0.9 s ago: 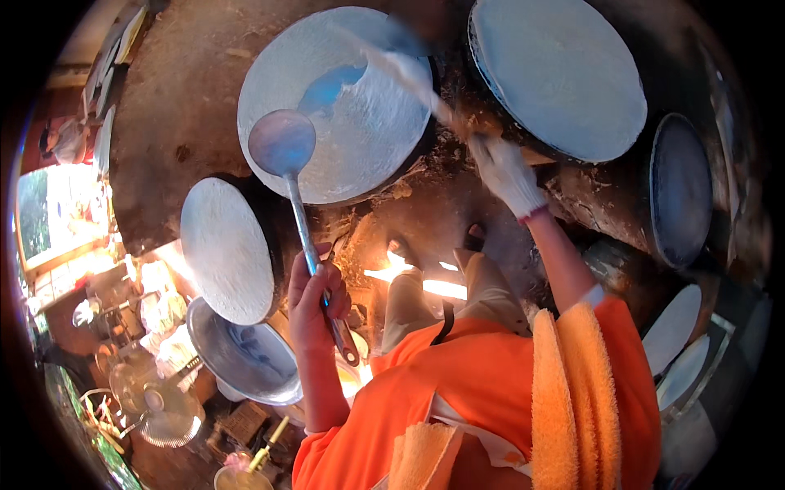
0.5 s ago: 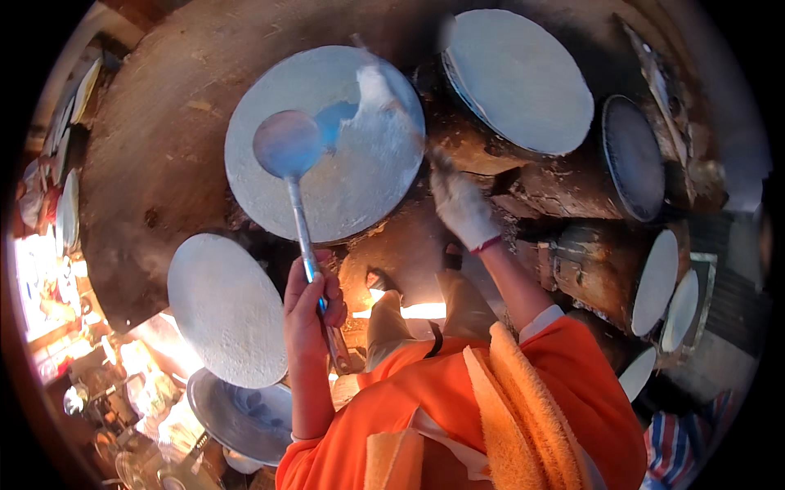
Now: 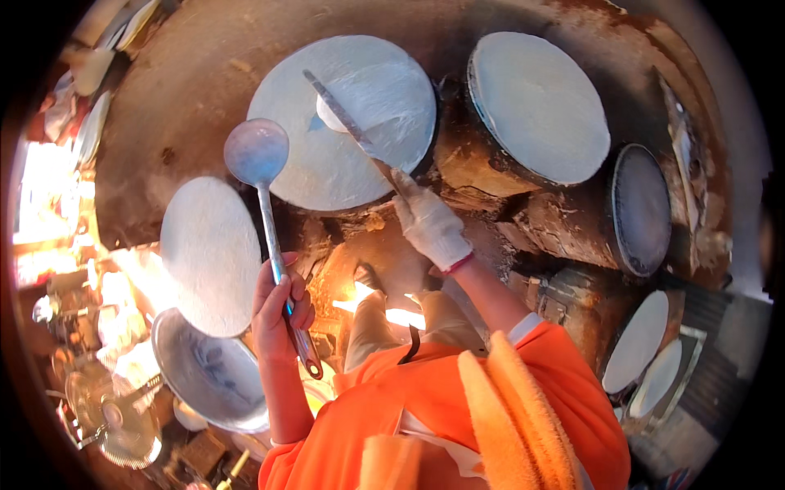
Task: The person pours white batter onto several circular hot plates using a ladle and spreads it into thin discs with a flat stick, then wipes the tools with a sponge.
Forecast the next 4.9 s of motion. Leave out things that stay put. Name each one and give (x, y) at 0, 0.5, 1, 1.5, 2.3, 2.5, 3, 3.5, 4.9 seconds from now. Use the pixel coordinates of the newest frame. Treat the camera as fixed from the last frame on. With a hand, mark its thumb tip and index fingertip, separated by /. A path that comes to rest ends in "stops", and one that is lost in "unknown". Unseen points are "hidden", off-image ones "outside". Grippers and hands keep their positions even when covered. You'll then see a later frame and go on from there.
metal ladle: (271, 233) (289, 246) (278, 182) (265, 194) (221, 399) (251, 414) (254, 367) (202, 447) (237, 377)
long flat spreading stick: (356, 132) (367, 134) (360, 138) (342, 157) (318, 190) (269, 221) (233, 341) (199, 394) (382, 261)
left hand: (284, 278)/(287, 255) (298, 285)/(301, 265) (286, 201)/(287, 192) (262, 209)/(278, 201) (230, 410)/(233, 399) (259, 411)/(262, 413) (258, 375)/(260, 375) (207, 453)/(210, 452) (244, 403)/(251, 397)
right hand: (411, 200)/(408, 174) (413, 187)/(399, 167) (388, 207)/(387, 181) (360, 202)/(353, 183) (373, 251)/(368, 224) (330, 278)/(320, 251) (274, 354)/(260, 342) (258, 399)/(237, 390) (422, 333)/(418, 318)

